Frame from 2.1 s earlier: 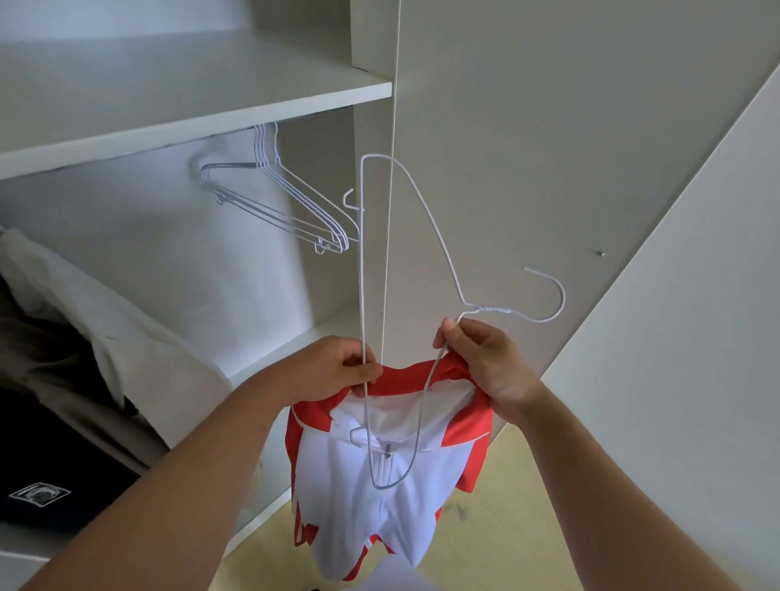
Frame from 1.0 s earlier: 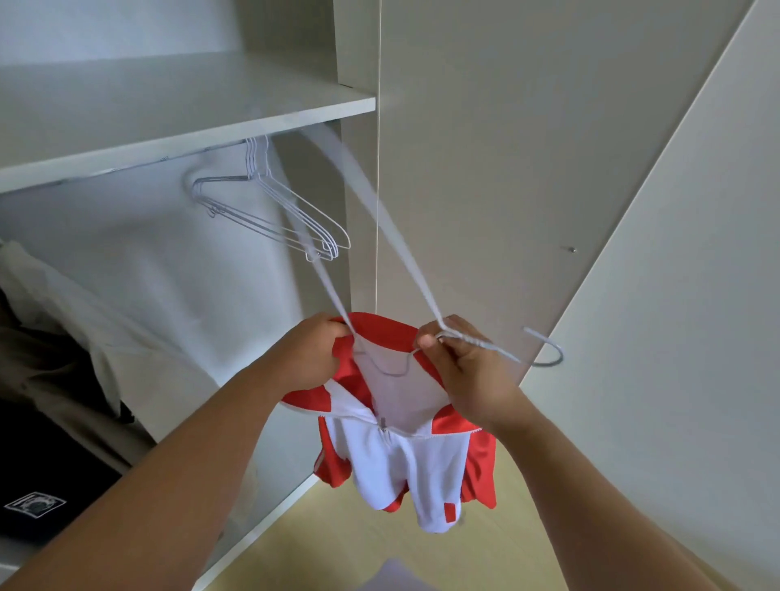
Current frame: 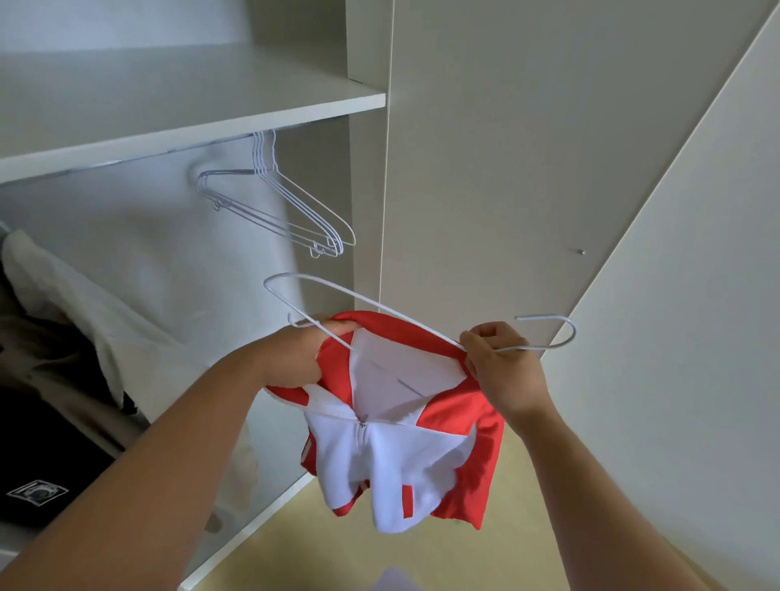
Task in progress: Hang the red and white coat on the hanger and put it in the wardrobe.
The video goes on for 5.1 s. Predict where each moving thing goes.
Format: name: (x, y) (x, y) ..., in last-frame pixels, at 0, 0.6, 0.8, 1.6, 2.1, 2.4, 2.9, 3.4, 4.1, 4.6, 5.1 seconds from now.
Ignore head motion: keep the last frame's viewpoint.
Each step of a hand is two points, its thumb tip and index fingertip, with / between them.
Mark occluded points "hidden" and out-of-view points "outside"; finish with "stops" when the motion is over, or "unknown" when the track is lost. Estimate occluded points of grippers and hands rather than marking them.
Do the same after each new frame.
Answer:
red and white coat: (390, 420) (392, 407) (385, 410) (417, 423) (404, 408) (389, 408) (385, 390) (375, 359) (358, 377) (364, 392) (391, 399)
white wire hanger: (396, 341) (425, 346) (428, 360) (426, 351) (420, 331) (417, 326) (410, 310) (375, 276) (350, 277) (365, 300) (406, 306)
left hand: (308, 372)/(365, 327) (273, 332)/(330, 299) (270, 316)/(313, 297) (349, 351)/(365, 331) (380, 315)/(369, 319) (380, 311)/(370, 309) (368, 298)/(355, 305) (341, 262)/(329, 277) (341, 253)/(319, 278) (354, 281)/(319, 302) (380, 290)/(349, 311)
right hand: (467, 340)/(467, 350) (479, 344)/(475, 350) (458, 353)/(471, 370) (418, 306)/(423, 334) (432, 356)/(433, 315) (486, 351)/(463, 286) (463, 350)/(481, 325) (482, 344)/(527, 310) (504, 334)/(480, 303) (454, 324)/(447, 332) (418, 299)/(418, 305)

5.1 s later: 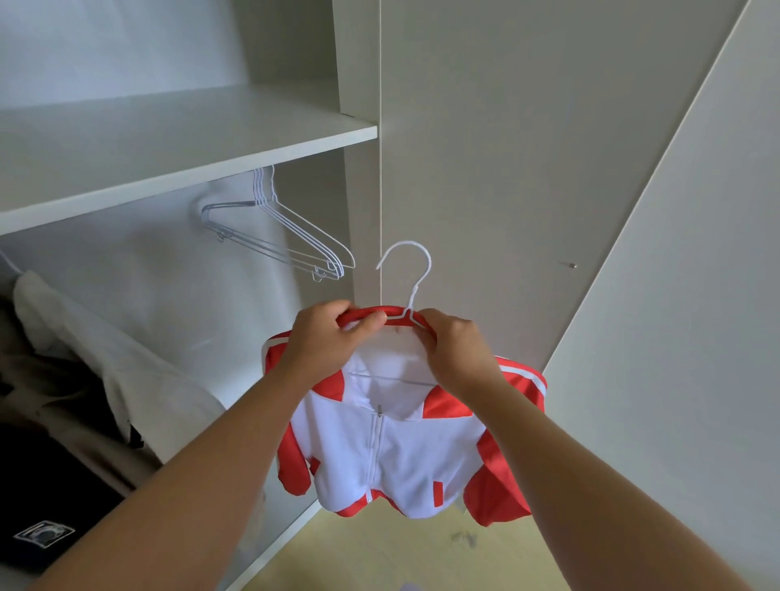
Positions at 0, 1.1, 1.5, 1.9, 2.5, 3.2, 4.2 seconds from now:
red and white coat: (396, 420) (416, 418) (424, 418) (418, 421) (429, 431) (385, 453) (202, 357)
white wire hanger: (406, 327) (440, 327) (447, 327) (451, 330) (424, 346) (367, 349) (126, 232)
left hand: (380, 312)/(350, 334) (353, 333)/(359, 334) (373, 336)/(383, 338) (369, 332)/(380, 335) (421, 341)/(408, 350) (357, 341)/(352, 354) (126, 238)/(144, 243)
right hand: (417, 319)/(418, 325) (455, 322)/(445, 321) (456, 320)/(454, 321) (463, 332)/(482, 334) (449, 350)/(450, 343) (412, 363)/(400, 364) (212, 327)/(209, 322)

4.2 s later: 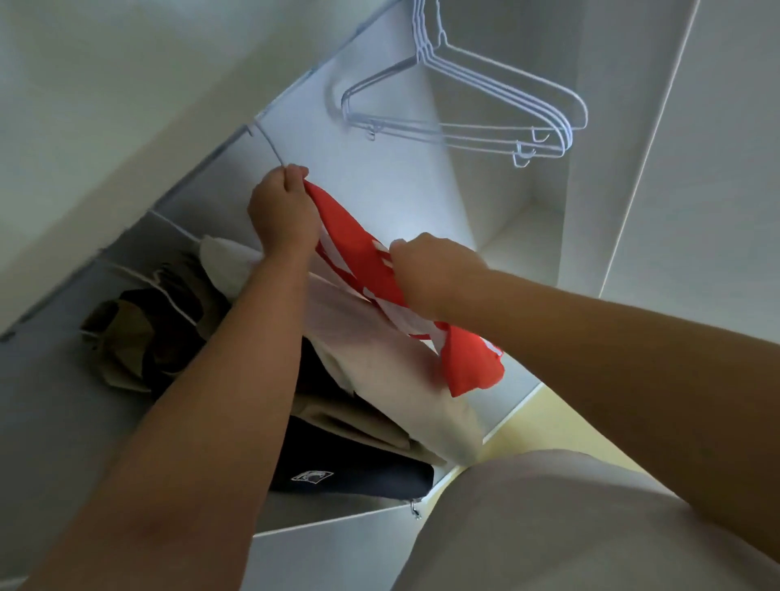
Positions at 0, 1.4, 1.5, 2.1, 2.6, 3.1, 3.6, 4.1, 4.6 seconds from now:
red and white coat: (390, 292) (395, 318) stops
white wire hanger: hidden hidden hidden hidden (473, 107) (458, 103) (455, 136) (583, 199) (776, 270)
left hand: (282, 169)/(301, 170) (417, 153)/(418, 177) (447, 135)/(451, 156) (445, 76)/(451, 89) (449, 62)/(449, 80) (429, 57)/(440, 73) (462, 78)/(470, 96) (591, 129)/(627, 163) outside
right hand: (417, 274)/(412, 270) (483, 203)/(491, 222) (514, 193)/(518, 213) (551, 128)/(545, 152) (577, 114)/(557, 145) (576, 107)/(557, 128) (605, 162)/(584, 169) (775, 308)/(739, 297) outside

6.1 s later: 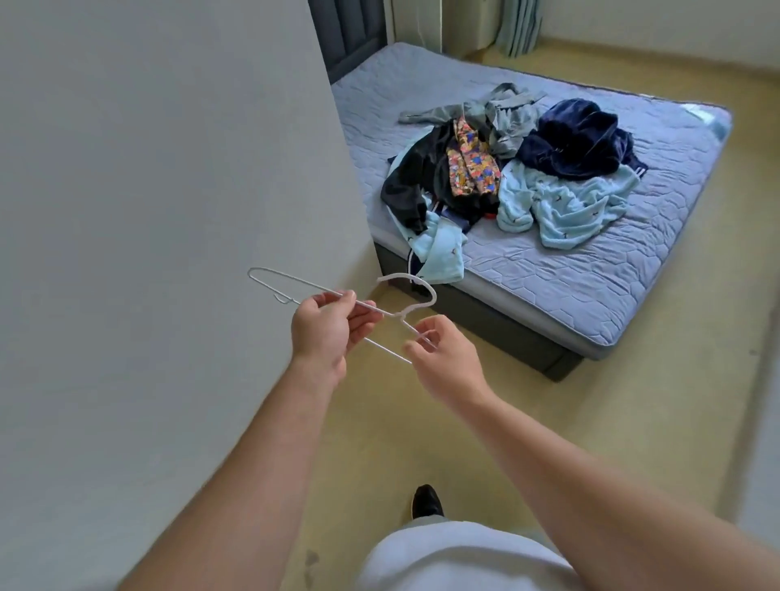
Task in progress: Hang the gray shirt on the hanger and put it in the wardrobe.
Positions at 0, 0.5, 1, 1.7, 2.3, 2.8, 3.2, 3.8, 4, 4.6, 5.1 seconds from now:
white wire hanger: (372, 319) (442, 173) (455, 94) (444, 70) (472, 102) (484, 114) (474, 117) (439, 77) (440, 58) (495, 83) (477, 122)
gray shirt: (500, 116) (500, 116) (500, 116) (500, 116) (500, 116) (500, 116) (504, 106) (485, 63) (475, 52) (488, 64) (474, 93)
left hand: (351, 293)/(350, 296) (432, 158)/(435, 162) (448, 89)/(447, 91) (452, 46)/(455, 42) (466, 86)/(467, 97) (469, 111)/(477, 112) (464, 109)/(470, 112) (442, 51)/(448, 58) (446, 24)/(451, 32) (523, 2)/(501, 19) (470, 26)/(471, 43)
right hand: (410, 342)/(411, 331) (466, 177)/(461, 186) (468, 101)/(465, 104) (454, 79)/(453, 79) (501, 121)/(503, 117) (502, 149)/(500, 152) (504, 129)/(498, 130) (491, 48)/(487, 39) outside outside outside

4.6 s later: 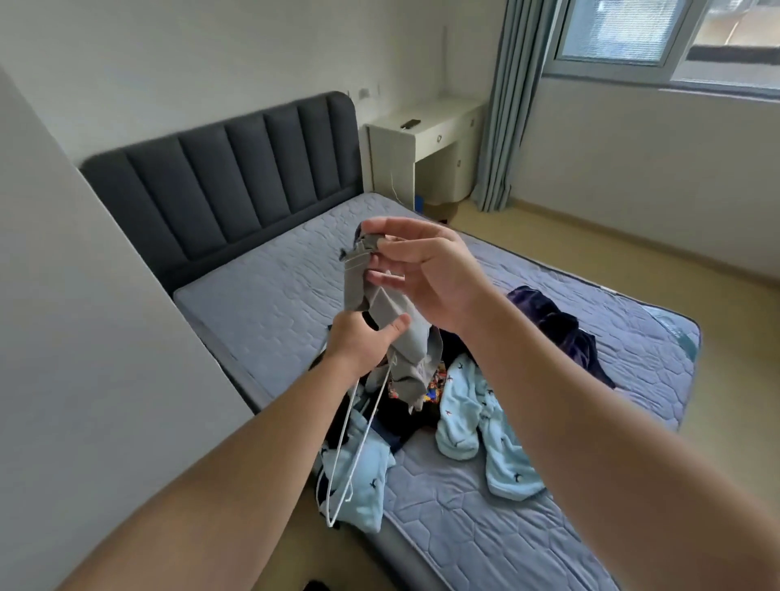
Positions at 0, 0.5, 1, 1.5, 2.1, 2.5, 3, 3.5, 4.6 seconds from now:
white wire hanger: (360, 426) (302, 527) outside outside outside outside outside outside outside
gray shirt: (396, 323) (367, 374) (314, 455) outside (320, 533) (240, 535) (151, 559) outside outside
left hand: (409, 315)/(380, 331) (307, 375)/(313, 388) (67, 529)/(81, 589) outside outside outside outside outside outside
right hand: (379, 255)/(362, 232) (366, 331)/(345, 293) (307, 522)/(333, 472) (281, 549)/(284, 544) (244, 495)/(233, 513) (70, 454)/(38, 428) (90, 437)/(75, 392) outside (211, 509)/(205, 520)

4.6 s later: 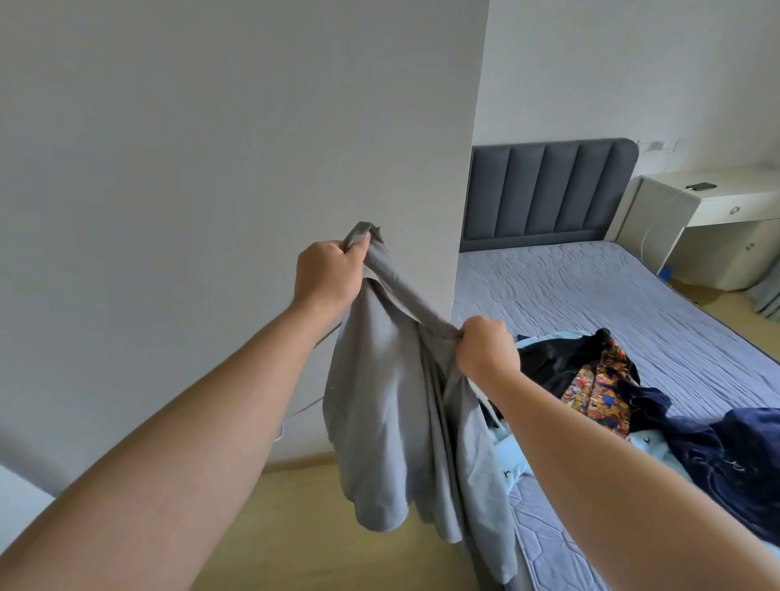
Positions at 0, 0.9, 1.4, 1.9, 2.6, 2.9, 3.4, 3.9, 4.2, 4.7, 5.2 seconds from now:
white wire hanger: (311, 372) (273, 407) (294, 404) (277, 366) (339, 351) (371, 357) (401, 375) (431, 365) (448, 366) (474, 351) (431, 332)
gray shirt: (408, 408) (407, 395) (426, 436) (444, 434) (427, 441) (410, 447) (390, 463) (410, 459) (423, 448) (400, 427) (386, 415)
left hand: (360, 235)/(337, 273) (298, 270)/(300, 310) (325, 317)/(312, 319) (303, 258)/(296, 271) (317, 243)/(312, 263) (340, 232)/(336, 252) (313, 274)/(316, 305) (324, 422)/(340, 415) (358, 460)/(380, 442) (308, 348)/(314, 334) (347, 287)/(343, 300)
right hand: (476, 342)/(469, 346) (452, 274)/(478, 295) (417, 270)/(451, 284) (451, 284)/(441, 278) (414, 304)/(391, 314) (373, 314)/(377, 322) (374, 315)/(405, 335) (390, 325)/(422, 326) (397, 329)/(425, 326) (427, 312)/(440, 317) (407, 282)/(432, 301)

